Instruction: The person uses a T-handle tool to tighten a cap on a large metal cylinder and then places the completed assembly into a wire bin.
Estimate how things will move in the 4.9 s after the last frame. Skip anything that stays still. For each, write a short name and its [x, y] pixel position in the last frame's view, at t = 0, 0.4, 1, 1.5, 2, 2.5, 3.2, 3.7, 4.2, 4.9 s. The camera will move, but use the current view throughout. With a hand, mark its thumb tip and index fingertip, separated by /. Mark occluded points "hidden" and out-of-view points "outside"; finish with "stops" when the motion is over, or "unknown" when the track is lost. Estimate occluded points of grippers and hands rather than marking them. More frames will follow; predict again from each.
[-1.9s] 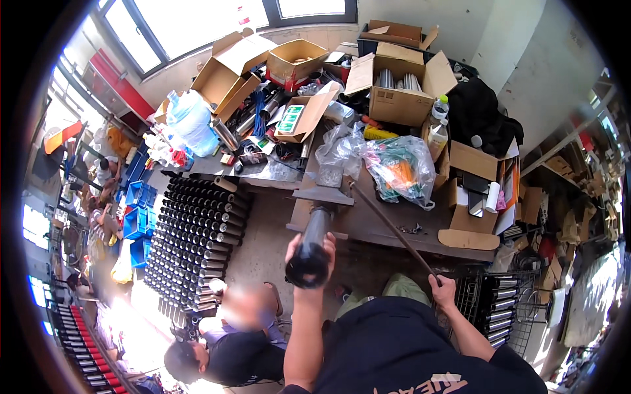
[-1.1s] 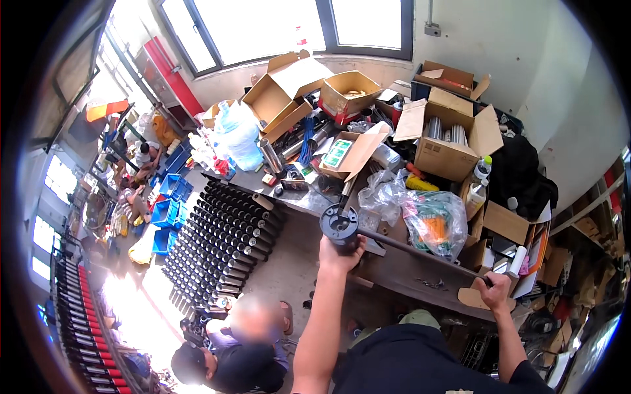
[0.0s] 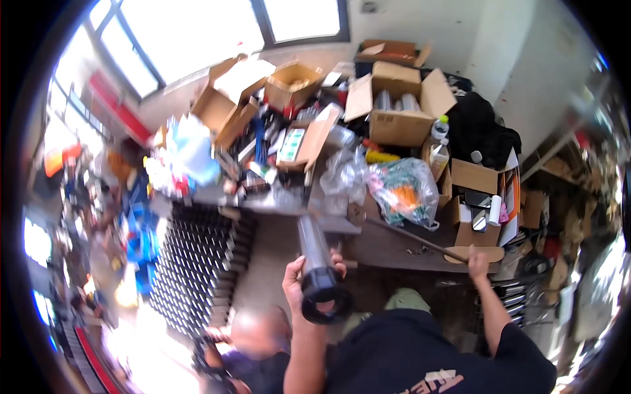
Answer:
steel cylinder with black end caps: [317, 264] [310, 224] [301, 252] [309, 256] [296, 261] [342, 254] [465, 273] [486, 345] [501, 385] [501, 385]
long dark metal rod: [418, 239] [381, 239] [375, 251] stops
left hand: [297, 256]/[321, 241] [285, 253]/[328, 236] [270, 271]/[310, 254] [284, 274]/[319, 261] [267, 278]/[308, 269] [367, 306]/[341, 280] [496, 298]/[490, 294] unknown
right hand: [467, 250]/[469, 261] [407, 270]/[412, 282] [393, 275]/[391, 276] [416, 274]/[413, 276] [406, 276]/[404, 277] [325, 292]/[335, 258] [517, 261]/[500, 257] [499, 344]/[491, 347] [509, 389]/outside [489, 362]/[488, 366]

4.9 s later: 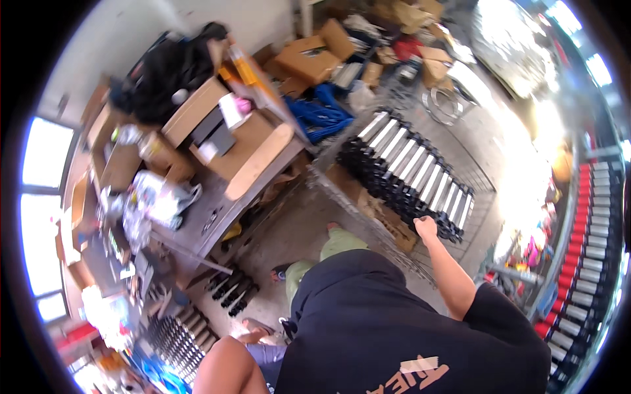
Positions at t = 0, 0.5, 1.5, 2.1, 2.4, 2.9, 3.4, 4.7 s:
steel cylinder with black end caps: hidden hidden [231, 343] [124, 336] [124, 313] [124, 305] [124, 312] [126, 316]
long dark metal rod: [194, 256] [194, 256] [203, 241] [195, 249] [224, 257] [185, 274] [172, 274] [91, 280]
left hand: outside outside [245, 356]/[250, 350] [118, 333]/[118, 334] [106, 303]/[107, 302] [106, 289]/[105, 292] [129, 307]/[119, 303] [105, 312]/[112, 316]
right hand: [413, 219]/[419, 220] [270, 232]/[273, 223] [246, 239]/[247, 237] [247, 248]/[266, 246] [287, 257]/[302, 255] [258, 277]/[273, 278] [244, 276]/[258, 276] [94, 296]/[94, 289]

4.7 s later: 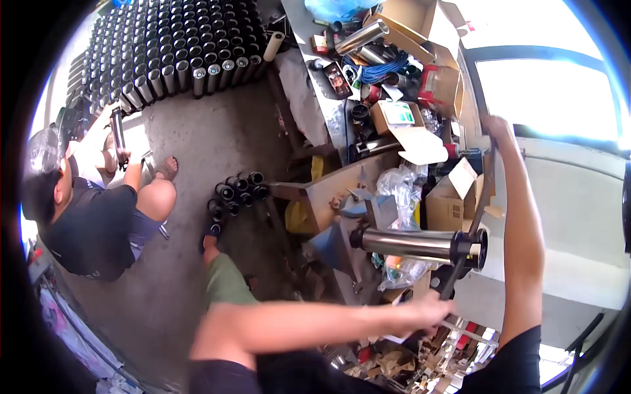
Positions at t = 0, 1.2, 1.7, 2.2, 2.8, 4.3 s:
long dark metal rod: [475, 225] [445, 260] [435, 248] [378, 216] [442, 205] [440, 266]
left hand: [466, 297]/[456, 307] [466, 154]/[454, 143] [499, 214]/[496, 201] [315, 265]/[305, 265] [391, 251]/[370, 248] [448, 163]/[462, 155]
right hand: [453, 125]/[448, 125] [437, 313]/[428, 311] [315, 316]/[301, 304] [419, 271]/[430, 266] [477, 184]/[484, 176] [430, 338]/[424, 333]

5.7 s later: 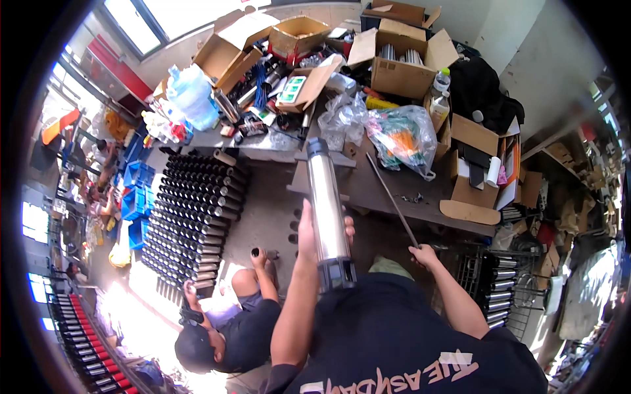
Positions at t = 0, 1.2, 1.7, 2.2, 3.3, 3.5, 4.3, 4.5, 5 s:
steel cylinder with black end caps: [327, 212] [303, 191] [308, 194] [301, 196] [315, 198] [318, 195] [293, 154] [302, 139] [312, 139]
long dark metal rod: [392, 202] [396, 218] [398, 221] [397, 219] [396, 220] [398, 220] [379, 172] [380, 137] [390, 123]
left hand: [304, 199]/[343, 207] [288, 191]/[322, 184] [288, 188]/[321, 183] [280, 184]/[312, 183] [294, 190]/[331, 188] [300, 190]/[334, 191] [286, 150]/[305, 146] [289, 136]/[311, 139] [296, 133]/[312, 134]
right hand: [410, 247]/[414, 254] [412, 268]/[415, 274] [412, 267]/[415, 273] [413, 267]/[416, 274] [413, 266]/[416, 270] [412, 265]/[415, 271] [426, 226]/[434, 233] [439, 182]/[447, 186] [457, 138]/[465, 139]

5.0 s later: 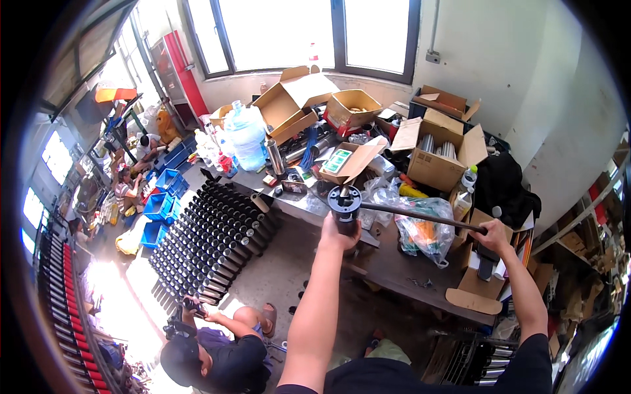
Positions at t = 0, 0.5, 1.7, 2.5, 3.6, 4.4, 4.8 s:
steel cylinder with black end caps: [346, 215] [339, 219] [353, 254] [367, 222] [502, 374] hidden hidden
long dark metal rod: [414, 215] [408, 216] [420, 246] [391, 284] [391, 284] [391, 284] [399, 285]
left hand: [334, 206]/[347, 211] [333, 212]/[348, 220] [340, 230]/[356, 229] [355, 260]/[387, 242] [413, 341]/[411, 334] [320, 333]/[311, 331] [303, 324]/[296, 323]
right hand: [470, 233]/[477, 234] [474, 229]/[478, 234] [442, 287]/[447, 291] [398, 319]/[400, 321] [494, 370]/[487, 374] [423, 332]/[431, 327] [413, 314]/[415, 317]

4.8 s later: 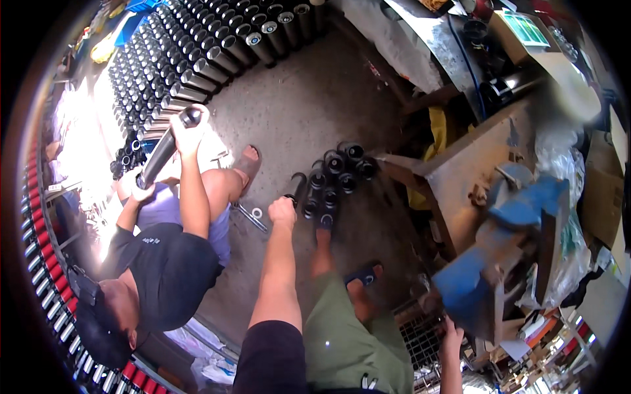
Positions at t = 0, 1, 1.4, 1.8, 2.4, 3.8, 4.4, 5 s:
steel cylinder with black end caps: [294, 190] hidden hidden hidden hidden [590, 326] hidden hidden
long dark metal rod: [488, 322] [502, 342] [514, 375] outside hidden hidden hidden hidden
right hand: [449, 317]/[447, 319] [449, 350]/[443, 353] [448, 373]/[440, 375] outside outside/[545, 393] unknown

